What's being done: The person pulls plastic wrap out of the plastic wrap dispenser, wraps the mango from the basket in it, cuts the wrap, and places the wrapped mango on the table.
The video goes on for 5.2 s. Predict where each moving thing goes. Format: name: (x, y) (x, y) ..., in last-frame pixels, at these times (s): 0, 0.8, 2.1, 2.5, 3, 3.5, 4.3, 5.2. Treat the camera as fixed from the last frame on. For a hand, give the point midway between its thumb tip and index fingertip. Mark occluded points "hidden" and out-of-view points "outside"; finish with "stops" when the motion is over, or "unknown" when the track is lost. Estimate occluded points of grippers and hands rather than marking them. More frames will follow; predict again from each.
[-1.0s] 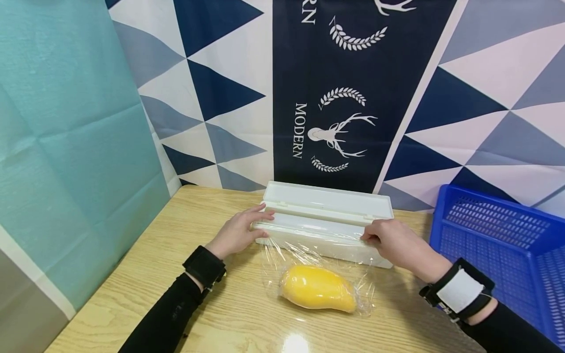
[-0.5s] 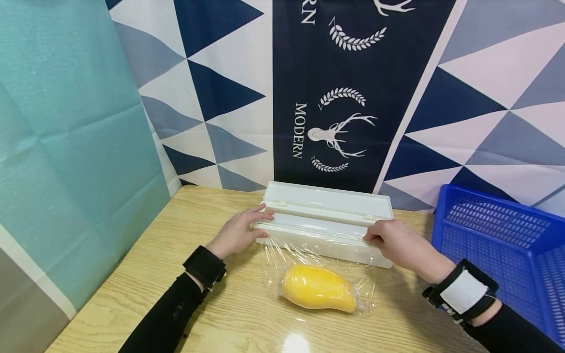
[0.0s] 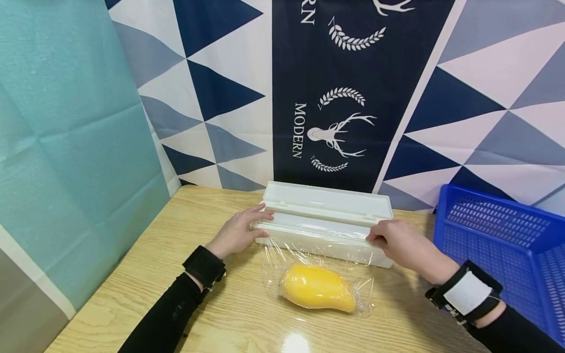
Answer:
right hand: (380, 242) (383, 242) (389, 244) (390, 243) (392, 243) (393, 245) (397, 247) (401, 248)

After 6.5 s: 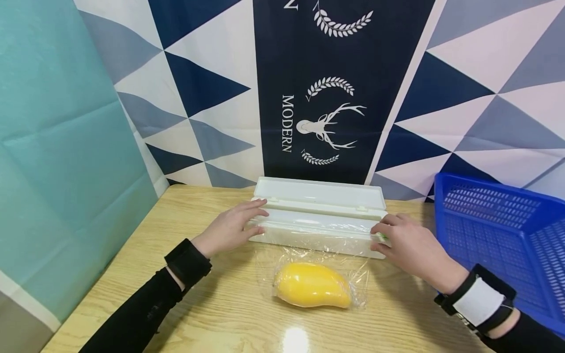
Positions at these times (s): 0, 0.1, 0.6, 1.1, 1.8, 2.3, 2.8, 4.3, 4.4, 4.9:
clear plastic wrap sheet: (313, 267) (313, 267) (314, 267) (315, 266) (315, 272) (316, 279) (319, 286) (333, 292) (333, 292) (321, 287)
left hand: (275, 224) (275, 225) (271, 236) (271, 239) (267, 248) (266, 255) (263, 278) (329, 283) (328, 286) (323, 284)
right hand: (382, 241) (383, 241) (390, 246) (389, 249) (394, 260) (399, 278) (397, 306) (383, 320) (381, 308) (341, 287)

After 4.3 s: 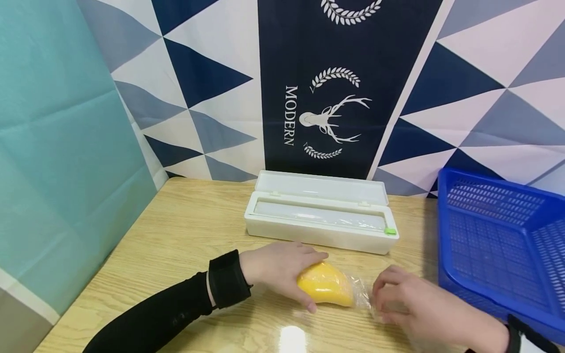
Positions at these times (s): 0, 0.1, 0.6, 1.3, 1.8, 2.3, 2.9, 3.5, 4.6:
yellow mango: (318, 284) (318, 285) (320, 284) (320, 284) (319, 283) (321, 283) (321, 283) (328, 276) (331, 260)
clear plastic wrap sheet: (335, 287) (334, 288) (322, 282) (322, 282) (320, 281) (321, 281) (321, 282) (327, 275) (333, 259)
left hand: (331, 279) (330, 282) (326, 280) (323, 278) (321, 273) (328, 285) (330, 288) (337, 273) (344, 270)
right hand: (386, 317) (384, 304) (343, 283) (340, 285) (340, 286) (340, 296) (341, 296) (335, 277) (346, 257)

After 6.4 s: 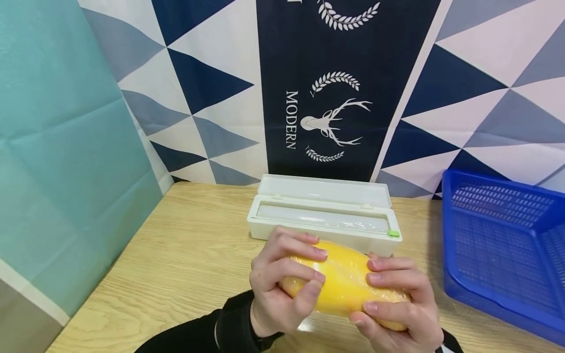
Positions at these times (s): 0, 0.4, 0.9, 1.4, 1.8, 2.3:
yellow mango: (343, 281) (358, 230) (362, 226) (342, 261) (335, 299) (322, 310)
clear plastic wrap sheet: (344, 280) (360, 229) (364, 225) (344, 260) (337, 297) (323, 308)
left hand: (326, 278) (320, 216) (339, 231) (335, 275) (327, 315) (321, 325)
right hand: (374, 311) (414, 253) (424, 243) (359, 281) (344, 311) (334, 323)

